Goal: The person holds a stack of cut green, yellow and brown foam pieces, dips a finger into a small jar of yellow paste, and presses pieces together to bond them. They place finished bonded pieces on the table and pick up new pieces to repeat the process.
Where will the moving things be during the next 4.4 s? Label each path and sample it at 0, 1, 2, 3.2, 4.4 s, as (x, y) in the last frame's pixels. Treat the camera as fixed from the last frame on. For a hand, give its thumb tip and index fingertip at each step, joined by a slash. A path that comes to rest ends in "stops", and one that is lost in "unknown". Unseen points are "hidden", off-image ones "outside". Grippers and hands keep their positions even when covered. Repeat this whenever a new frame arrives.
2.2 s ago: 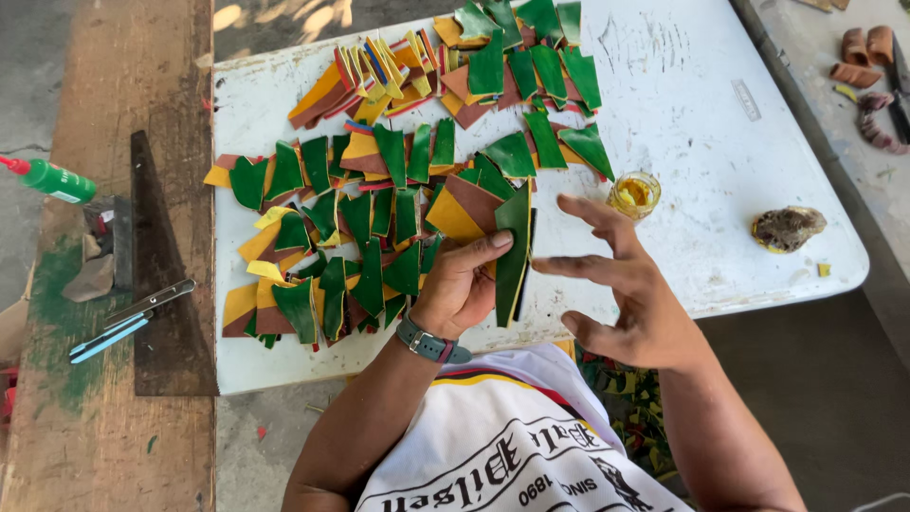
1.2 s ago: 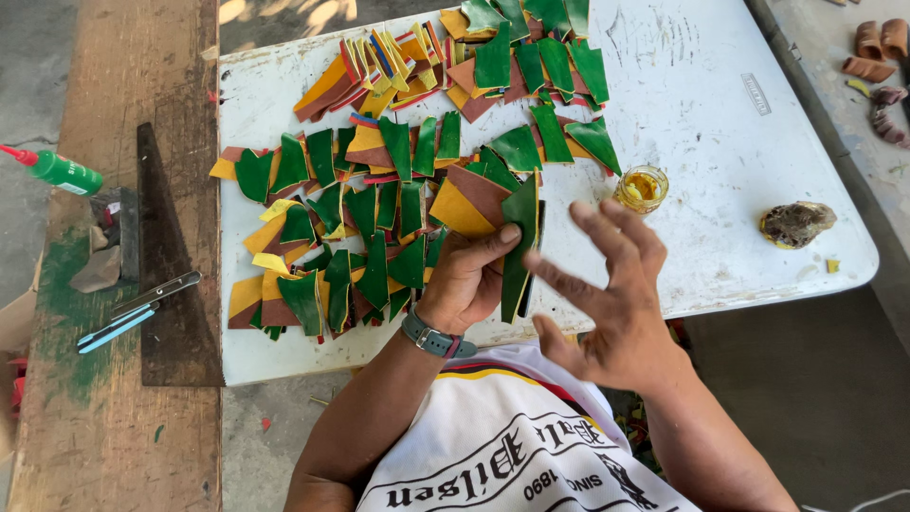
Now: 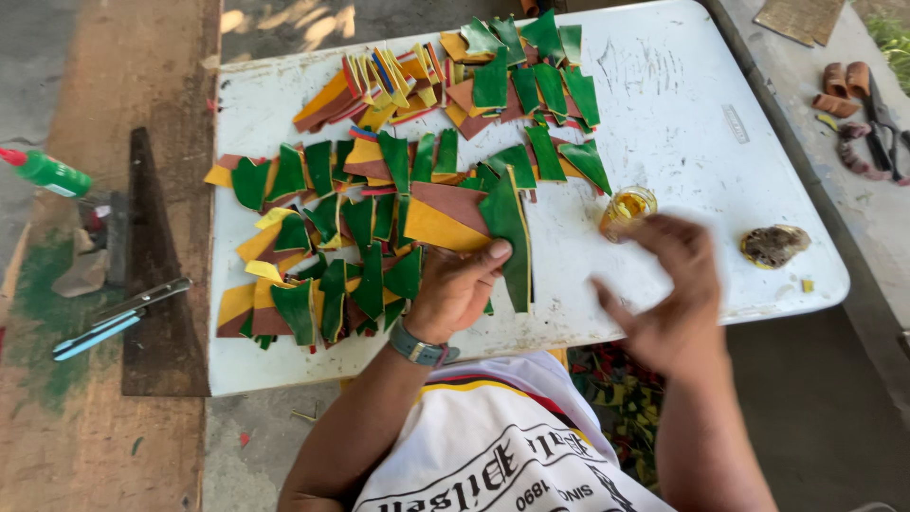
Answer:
green, yellow and brown foam stack: (479, 225) (503, 227) (495, 220) (508, 210) (478, 202)
left hand: (498, 254)/(487, 213) (513, 252)/(510, 219) (516, 243)/(508, 211) (516, 248)/(506, 240) (487, 236)/(465, 234)
right hand: (595, 279)/(622, 225) (616, 347)/(605, 282) (539, 293)/(584, 214) (647, 301)/(642, 239) (646, 243)/(654, 213)

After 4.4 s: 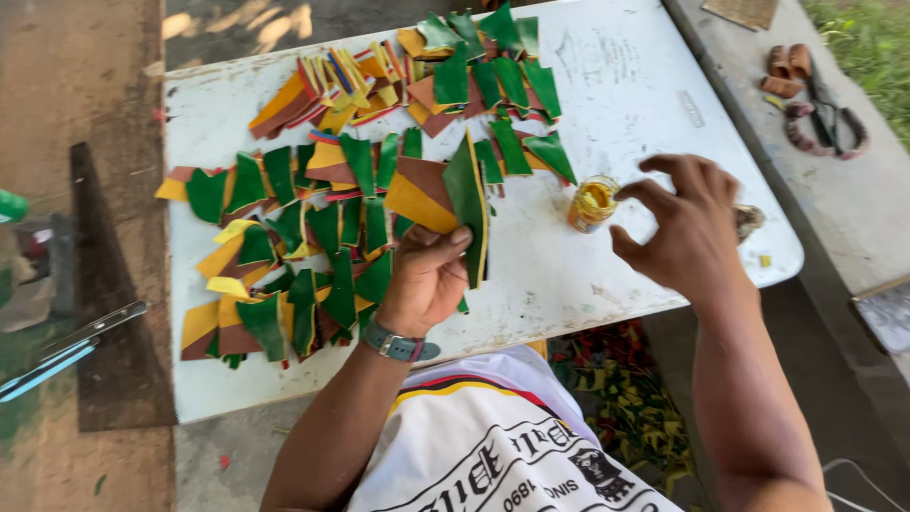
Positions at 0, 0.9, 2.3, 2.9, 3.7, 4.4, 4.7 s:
left hand: (458, 233)/(435, 232) (462, 238)/(455, 232) (473, 236)/(476, 219) (473, 231)/(475, 217) stops
right hand: (615, 229)/(619, 199) (628, 235)/(616, 204) (536, 302)/(522, 234) (526, 321)/(524, 264) (533, 346)/(512, 278) (522, 309)/(517, 239) (548, 315)/(519, 239)

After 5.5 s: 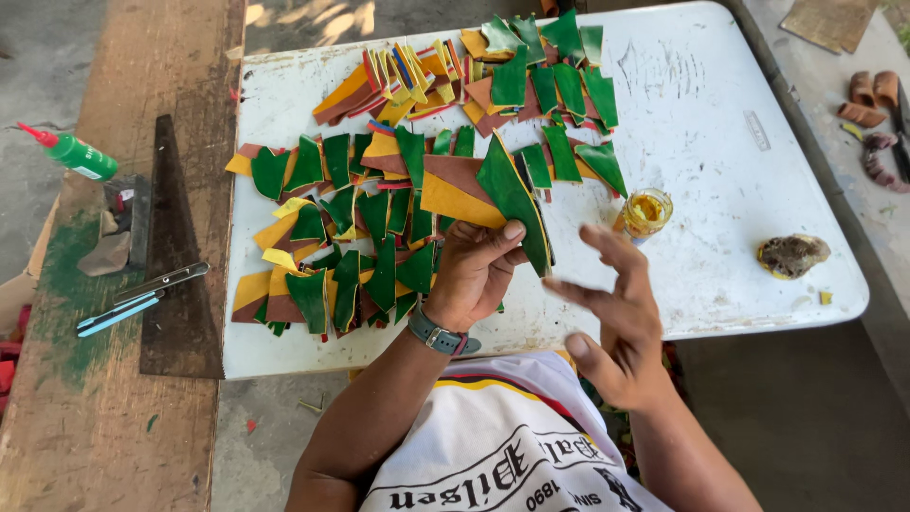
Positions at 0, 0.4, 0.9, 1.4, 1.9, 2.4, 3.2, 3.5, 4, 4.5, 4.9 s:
green, yellow and brown foam stack: (489, 193) (485, 192) (507, 214) (502, 214) (495, 212) (500, 213) (503, 215) (498, 214) (506, 210) (505, 210) (513, 219)
left hand: (514, 227)/(509, 207) (511, 225)/(511, 205) (513, 250)/(517, 234) (509, 250)/(512, 240) (507, 251)/(497, 246) (507, 245)/(500, 241) (509, 249)/(507, 237) (505, 247)/(503, 234) (516, 243)/(513, 228) (518, 243)/(518, 230) (517, 257)/(518, 244)
right hand: (567, 340)/(552, 283) (573, 322)/(557, 270) (557, 325)/(549, 251) (544, 350)/(528, 276) (573, 308)/(583, 270) (650, 242)/(647, 220) (656, 243)/(652, 206) (636, 223)/(656, 181) (613, 317)/(619, 252) (555, 329)/(554, 279) (558, 315)/(555, 261)

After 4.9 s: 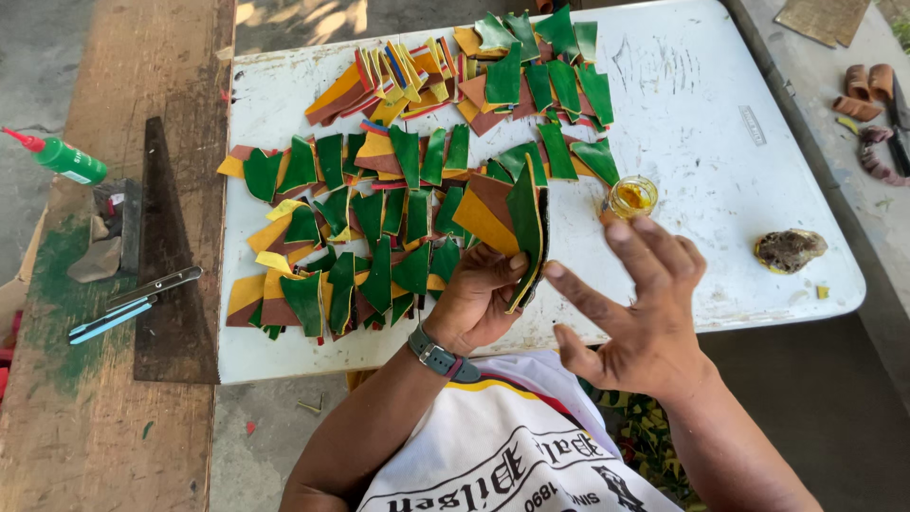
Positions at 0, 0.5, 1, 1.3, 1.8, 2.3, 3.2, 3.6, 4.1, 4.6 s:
green, yellow and brown foam stack: (509, 219) (530, 241) (515, 217) (504, 207) (447, 202) (265, 166) (360, 147) stops
green, yellow and brown foam stack: (338, 91) (338, 91) (338, 91) (338, 91) (338, 91) (338, 91) (338, 91) (338, 91) (340, 84) (349, 71)
left hand: (514, 257)/(514, 244) (519, 282)/(536, 261) (520, 261)/(527, 236) (513, 246)/(518, 229) (455, 246)/(448, 203) (290, 178)/(283, 168) (382, 154)/(322, 142) (319, 109)/(308, 132) (385, 59)/(350, 60) (353, 59)/(350, 64)
right hand: (555, 316)/(552, 262) (593, 293)/(591, 227) (565, 359)/(549, 281) (543, 419)/(519, 344) (606, 257)/(623, 177) (567, 275)/(580, 230) (571, 275)/(591, 230) (563, 279)/(587, 235) (563, 288)/(587, 241) (561, 289)/(578, 253)

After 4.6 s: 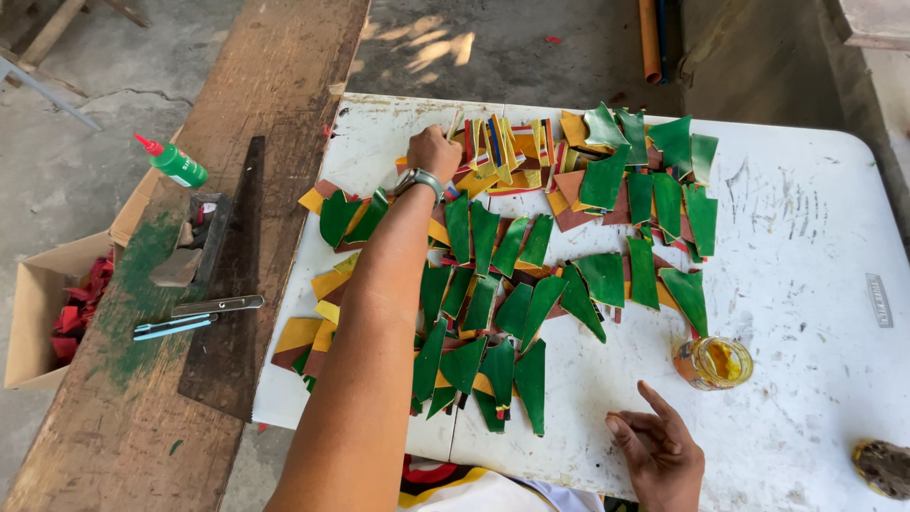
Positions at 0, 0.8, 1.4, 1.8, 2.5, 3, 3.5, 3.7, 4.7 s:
green, yellow and brown foam stack: (449, 139) (556, 327) (611, 412) (603, 411) (599, 410) (609, 421) (595, 410) (594, 410) (631, 431)
left hand: (457, 134)/(452, 137) (536, 313)/(548, 301) (588, 433)/(564, 395) (580, 408)/(561, 395) (575, 403)/(561, 388) (588, 418)/(582, 390) (577, 396)/(578, 382) (575, 392)/(576, 374) (620, 422)/(627, 413)
right hand: (613, 425)/(641, 389) (647, 411)/(701, 364) (636, 419)/(705, 368) (622, 420)/(693, 371) (612, 425)/(675, 374) (630, 433)/(698, 392) (623, 473)/(723, 390) (624, 477)/(713, 406) (635, 430)/(697, 348)

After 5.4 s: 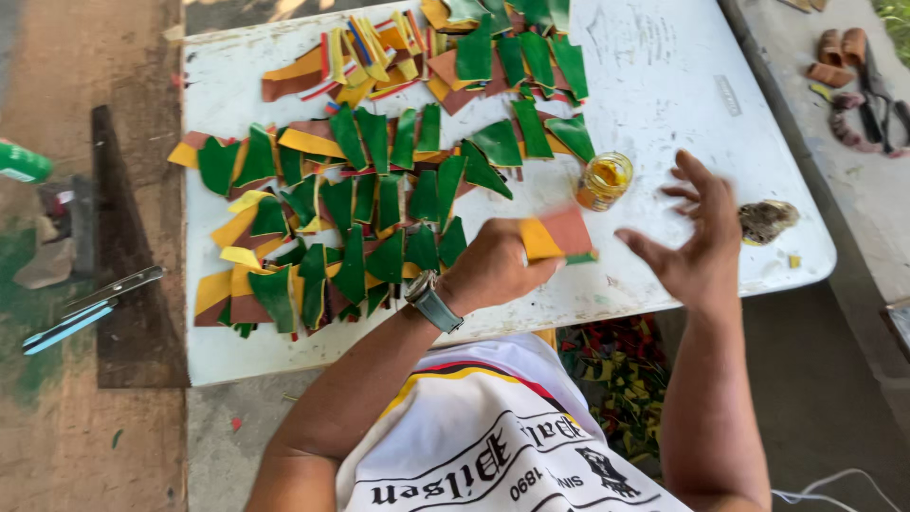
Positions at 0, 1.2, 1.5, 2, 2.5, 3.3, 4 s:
green, yellow and brown foam stack: (557, 238) (482, 227) (484, 230) (491, 232) (474, 229) (462, 224) (461, 225)
left hand: (557, 267)/(555, 252) (499, 244)/(498, 213) (501, 249)/(505, 214) (501, 250)/(510, 224) (491, 239)/(498, 224) (473, 245)/(479, 226) (470, 238)/(476, 221)
right hand: (608, 241)/(669, 157) (637, 281)/(644, 227) (548, 225)/(555, 164) (555, 225)/(565, 167) (556, 235)/(568, 189) (575, 235)/(592, 187) (612, 231)/(613, 187)

